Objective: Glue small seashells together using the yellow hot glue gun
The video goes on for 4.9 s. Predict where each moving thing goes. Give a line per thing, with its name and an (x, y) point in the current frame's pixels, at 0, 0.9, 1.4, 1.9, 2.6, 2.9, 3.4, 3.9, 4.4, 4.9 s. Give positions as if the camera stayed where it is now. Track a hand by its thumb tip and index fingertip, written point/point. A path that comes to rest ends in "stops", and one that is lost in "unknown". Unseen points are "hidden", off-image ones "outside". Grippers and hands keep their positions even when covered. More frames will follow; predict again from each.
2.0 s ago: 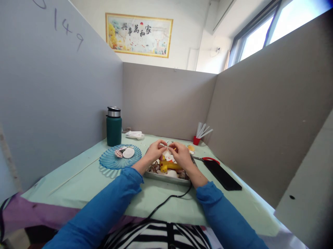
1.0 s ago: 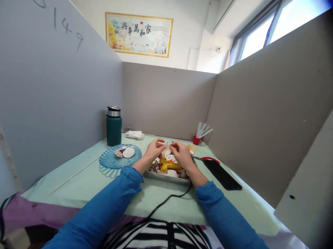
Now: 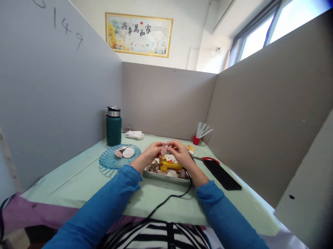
left hand: (168, 148)/(168, 147) (165, 151)/(165, 150) (165, 152)/(166, 153) (165, 152)/(165, 154) (166, 152)/(167, 152) (167, 154)/(167, 153) (169, 159)/(167, 153) (168, 155)/(169, 150) (166, 151)/(171, 148) (165, 150)/(167, 147)
right hand: (169, 148)/(166, 147) (168, 152)/(168, 153) (168, 153)/(168, 154) (167, 153)/(167, 155) (169, 152)/(167, 153) (169, 153)/(167, 153) (169, 153)/(167, 154) (169, 151)/(167, 153) (169, 149)/(168, 152) (170, 149)/(170, 149)

